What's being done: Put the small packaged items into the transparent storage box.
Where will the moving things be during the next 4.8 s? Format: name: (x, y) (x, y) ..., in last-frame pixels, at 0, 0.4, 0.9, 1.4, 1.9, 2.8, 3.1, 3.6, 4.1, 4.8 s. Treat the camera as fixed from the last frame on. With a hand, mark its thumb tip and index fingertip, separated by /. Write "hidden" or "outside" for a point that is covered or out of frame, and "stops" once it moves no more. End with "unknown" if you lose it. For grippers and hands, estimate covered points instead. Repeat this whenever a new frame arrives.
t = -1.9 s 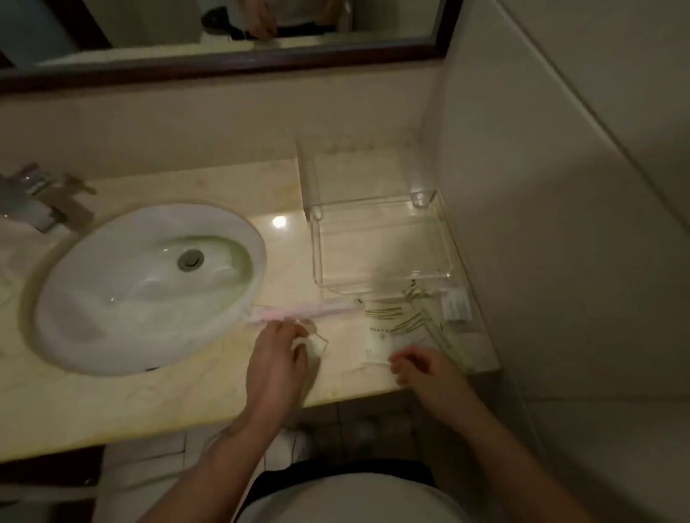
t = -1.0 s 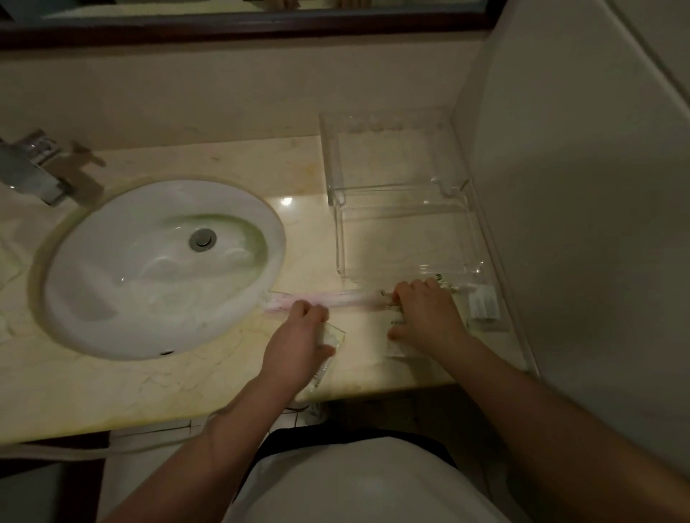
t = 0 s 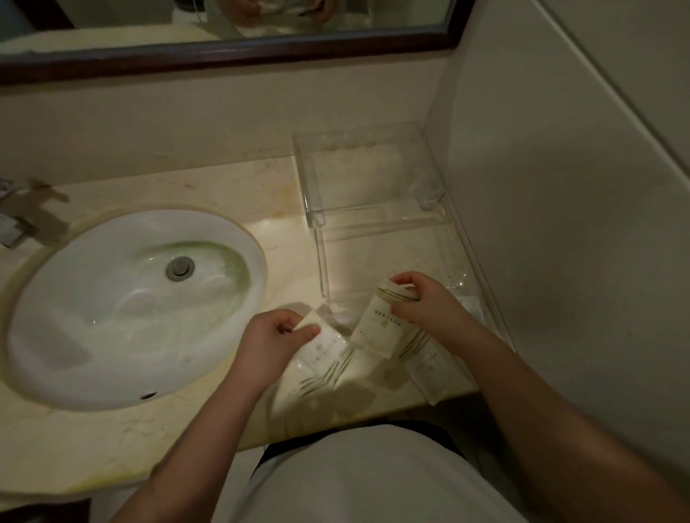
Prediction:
small white striped sachet: (322, 347) (341, 269) (359, 268) (368, 266) (371, 268) (363, 270) stops
small cream striped sachet: (384, 320) (411, 267) (425, 249) (403, 263) (403, 266) (411, 264) stops
small white striped sachet: (305, 381) (305, 381) (305, 381) (305, 381) (305, 381) (325, 354) (324, 361) (336, 355) (358, 237) (357, 234)
small cream striped sachet: (431, 367) (431, 367) (431, 367) (431, 367) (431, 367) (410, 353) (419, 334) (405, 270) (424, 228) (402, 231)
left hand: (317, 328)/(307, 339) (320, 250)/(309, 258) (344, 256)/(333, 247) (387, 286)/(378, 270) (379, 292)/(375, 272) (314, 372)/(309, 325) (314, 369)/(311, 334) (326, 336)/(317, 343) (347, 226)/(338, 223) (376, 261)/(368, 243)
right hand: (390, 306)/(387, 286) (423, 255)/(423, 249) (444, 242)/(455, 233) (419, 256)/(422, 230) (402, 270)/(404, 250) (398, 361)/(417, 332) (399, 343)/(414, 333) (423, 259)/(416, 262) (440, 230)/(434, 225) (417, 235)/(421, 209)

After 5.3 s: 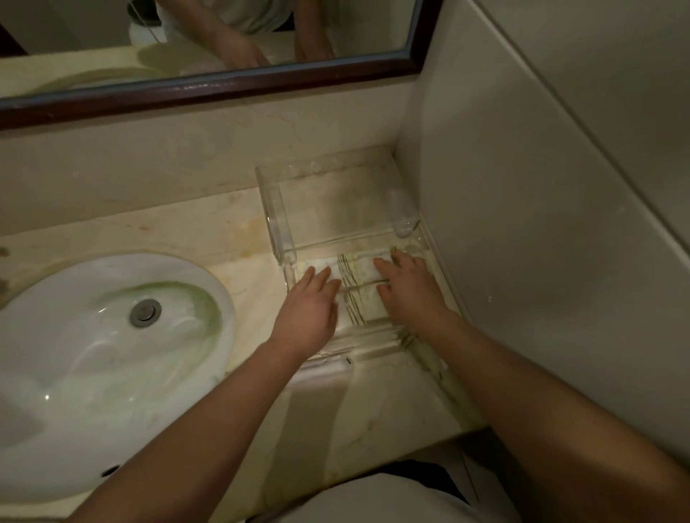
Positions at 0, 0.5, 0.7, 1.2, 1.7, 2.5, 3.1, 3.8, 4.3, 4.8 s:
pink wrapped toothbrush: (307, 370) (307, 370) (307, 370) (287, 389) (294, 396) (337, 259) (360, 252) stops
long cream striped packet: (440, 377) (440, 377) (446, 386) (437, 382) (415, 411) (423, 271) (367, 299) (355, 317) (371, 314) (371, 314)
small clear cotton swab packet: (449, 351) (449, 351) (449, 351) (449, 351) (449, 351) (449, 351) (449, 351) (446, 352) (444, 354) (461, 324)
left hand: (332, 305)/(335, 283) (399, 361)/(416, 350) (402, 361)/(418, 347) (307, 394)/(314, 383) (317, 384)/(311, 386) (332, 266)/(322, 262) (320, 256)/(316, 254) (326, 321)/(334, 319) (367, 334)/(375, 322) (353, 332)/(362, 323)
right hand: (382, 284)/(378, 258) (464, 371)/(469, 356) (439, 397)/(466, 374) (430, 401)/(447, 394) (425, 406)/(429, 391) (449, 299)/(435, 291) (391, 289)/(374, 285) (372, 306)/(374, 299) (448, 357)/(471, 348) (452, 334)/(452, 333)

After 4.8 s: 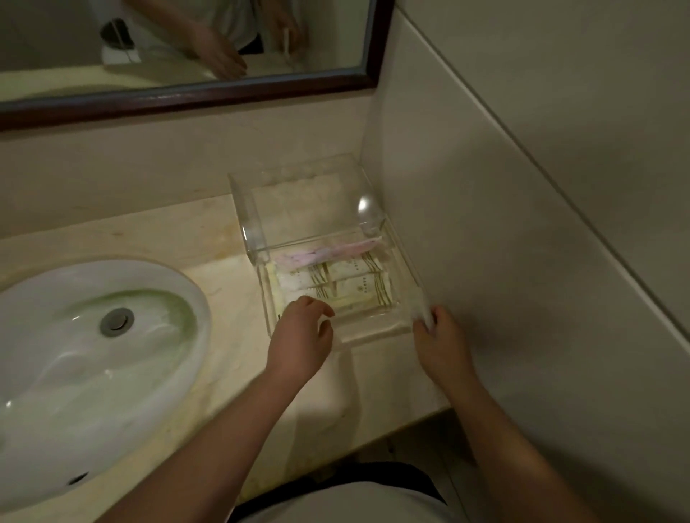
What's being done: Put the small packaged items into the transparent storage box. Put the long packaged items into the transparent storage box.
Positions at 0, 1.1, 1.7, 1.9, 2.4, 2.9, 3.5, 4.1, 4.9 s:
small clear cotton swab packet: (424, 310) (343, 268) hidden hidden hidden hidden hidden (353, 272) (353, 272)
long cream striped packet: hidden hidden outside outside outside outside outside (131, 370) (317, 312)
long cream striped packet: hidden hidden outside outside outside outside outside (151, 385) (326, 329)
left hand: (324, 321)/(332, 313) (301, 319)/(304, 307) outside outside outside outside outside (142, 419)/(153, 404) (292, 321)/(309, 313)
right hand: (416, 319)/(417, 319) (358, 267)/(353, 264) (27, 387)/(29, 360) outside outside outside outside (180, 425)/(174, 433) (367, 299)/(370, 286)

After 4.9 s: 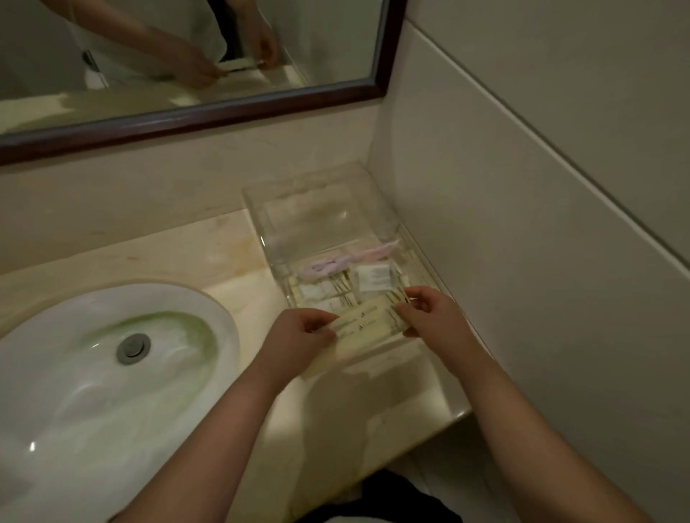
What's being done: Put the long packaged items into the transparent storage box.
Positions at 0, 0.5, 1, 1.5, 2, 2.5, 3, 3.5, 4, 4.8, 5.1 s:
long cream striped packet: (350, 320) (304, 270) (294, 274) (317, 295) (356, 319) (368, 317) (368, 317) hidden hidden hidden hidden
long cream striped packet: (361, 336) (387, 312) (386, 279) (387, 244) (372, 263) (367, 272) (358, 310) (359, 318) stops
left hand: (329, 332)/(346, 322) (279, 285)/(283, 276) (277, 294)/(281, 279) (346, 314)/(342, 307) (377, 318)/(384, 315) (354, 301)/(362, 300) (331, 311)/(328, 309) (302, 336)/(300, 314) outside outside outside
right hand: (399, 303)/(399, 291) (425, 297)/(413, 294) (431, 274)/(422, 264) (419, 284)/(416, 260) (410, 297)/(405, 275) (398, 301)/(397, 288) (385, 303)/(392, 288) (355, 316)/(366, 291) outside outside outside

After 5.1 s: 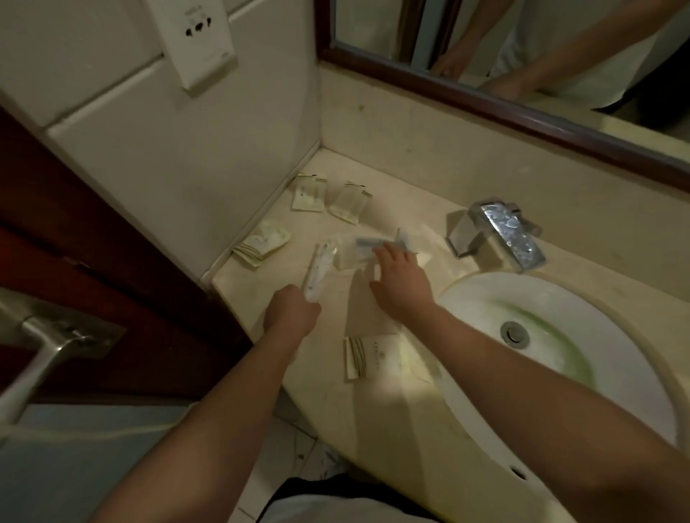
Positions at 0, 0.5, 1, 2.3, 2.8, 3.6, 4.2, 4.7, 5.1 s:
white and pink wrapped toothbrush: (316, 278) (360, 272) outside outside outside outside outside outside outside
razor in a translucent packet: (372, 248) (411, 296) outside outside outside outside outside outside outside
left hand: (315, 305)/(303, 305) (365, 296)/(357, 289) outside outside outside outside outside outside outside
right hand: (375, 280)/(377, 249) (411, 310)/(424, 304) outside outside outside outside outside outside outside

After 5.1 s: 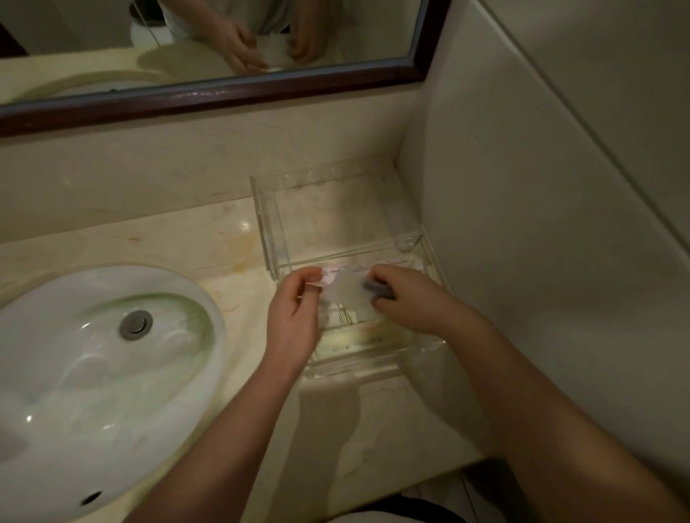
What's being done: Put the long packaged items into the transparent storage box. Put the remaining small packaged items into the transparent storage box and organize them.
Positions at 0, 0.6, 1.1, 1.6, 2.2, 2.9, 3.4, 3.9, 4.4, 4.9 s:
razor in a translucent packet: (361, 288) (341, 309) (348, 309) (340, 318) stops
small cream striped sachet: hidden hidden hidden outside outside outside outside outside (92, 515) (268, 366)
small white striped sachet: hidden hidden hidden outside outside outside outside outside (215, 473) (369, 362)
left hand: (316, 288)/(327, 275) (296, 308)/(289, 290) (331, 346)/(338, 312) (175, 384)/(172, 348) outside outside outside outside (84, 470)/(90, 488) (269, 363)/(270, 344)
right hand: (374, 300)/(372, 294) (365, 303)/(368, 300) (356, 320)/(361, 305) (236, 357)/(233, 329) outside outside outside outside (193, 519)/(188, 493) (362, 381)/(358, 369)

